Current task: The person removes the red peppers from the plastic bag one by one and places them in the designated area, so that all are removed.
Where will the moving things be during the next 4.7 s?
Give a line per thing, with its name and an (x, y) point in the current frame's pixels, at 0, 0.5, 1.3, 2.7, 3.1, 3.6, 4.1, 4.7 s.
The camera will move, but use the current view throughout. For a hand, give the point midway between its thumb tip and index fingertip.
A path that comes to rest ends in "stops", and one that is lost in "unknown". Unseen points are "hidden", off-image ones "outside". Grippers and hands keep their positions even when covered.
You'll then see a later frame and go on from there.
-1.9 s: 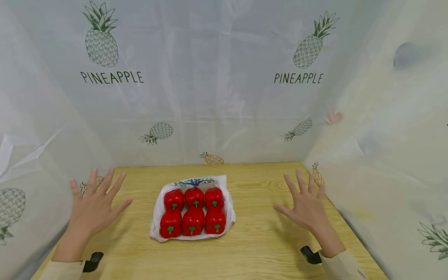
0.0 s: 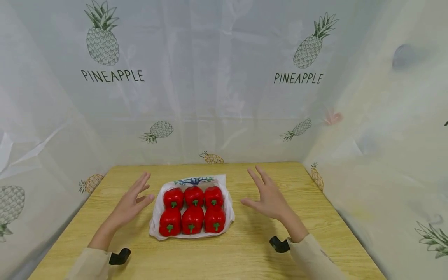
red bell pepper: (215, 219) (215, 219) (215, 219) (215, 219) (214, 220) (215, 219) (218, 215) (236, 191)
left hand: (150, 187) (156, 191) (160, 203) (160, 210) stops
right hand: (247, 186) (234, 191) (220, 203) (212, 221) (213, 222) (214, 221) (217, 215) (237, 192)

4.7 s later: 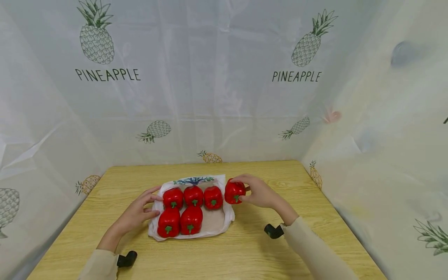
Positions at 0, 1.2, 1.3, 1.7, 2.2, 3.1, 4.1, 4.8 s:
red bell pepper: (235, 191) (243, 182) (244, 182) (247, 183) stops
right hand: (235, 192) (244, 181) (244, 181) (247, 182) (249, 182) (242, 169) (224, 178) (206, 197)

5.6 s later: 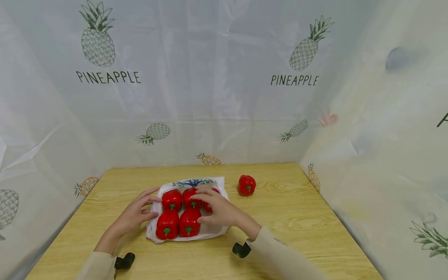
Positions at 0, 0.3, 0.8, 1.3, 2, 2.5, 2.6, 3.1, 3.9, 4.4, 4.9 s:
red bell pepper: (190, 222) (190, 222) (190, 222) (190, 222) (190, 223) (192, 222) (192, 223) (192, 222) (204, 213) (216, 203) (232, 193)
right hand: (194, 212) (192, 215) (188, 220) (188, 224) (186, 226) (189, 225) (189, 224) (189, 224) (202, 214) (214, 203) (232, 193)

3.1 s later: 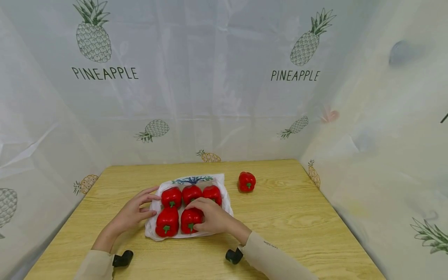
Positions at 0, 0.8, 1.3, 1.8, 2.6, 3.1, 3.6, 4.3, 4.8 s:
red bell pepper: (192, 220) (204, 211) (216, 201) (232, 190) (263, 179) (267, 181) stops
right hand: (189, 222) (202, 212) (214, 201) (231, 190) (262, 178) (269, 180) stops

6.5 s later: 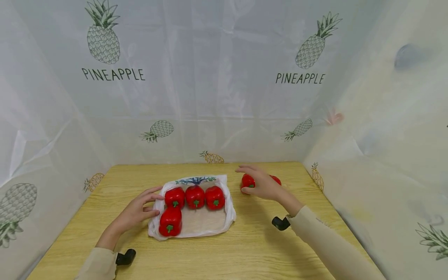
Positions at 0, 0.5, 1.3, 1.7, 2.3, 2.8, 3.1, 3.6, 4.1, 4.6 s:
red bell pepper: (170, 222) (170, 222) (170, 222) (170, 222) (170, 222) (170, 222) (170, 223) (170, 224) (172, 224) (179, 220)
right hand: (240, 182) (222, 186) (193, 201) (184, 209) (174, 218) (169, 223) (167, 225) (167, 226) (169, 226) (176, 221)

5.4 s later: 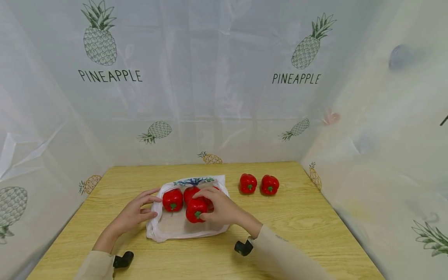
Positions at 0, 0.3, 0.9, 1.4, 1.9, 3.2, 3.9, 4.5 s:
red bell pepper: (197, 209) (205, 205) (223, 198) (245, 191) (272, 185) (290, 184) stops
right hand: (196, 210) (204, 206) (223, 199) (246, 192) (275, 186) (293, 184) stops

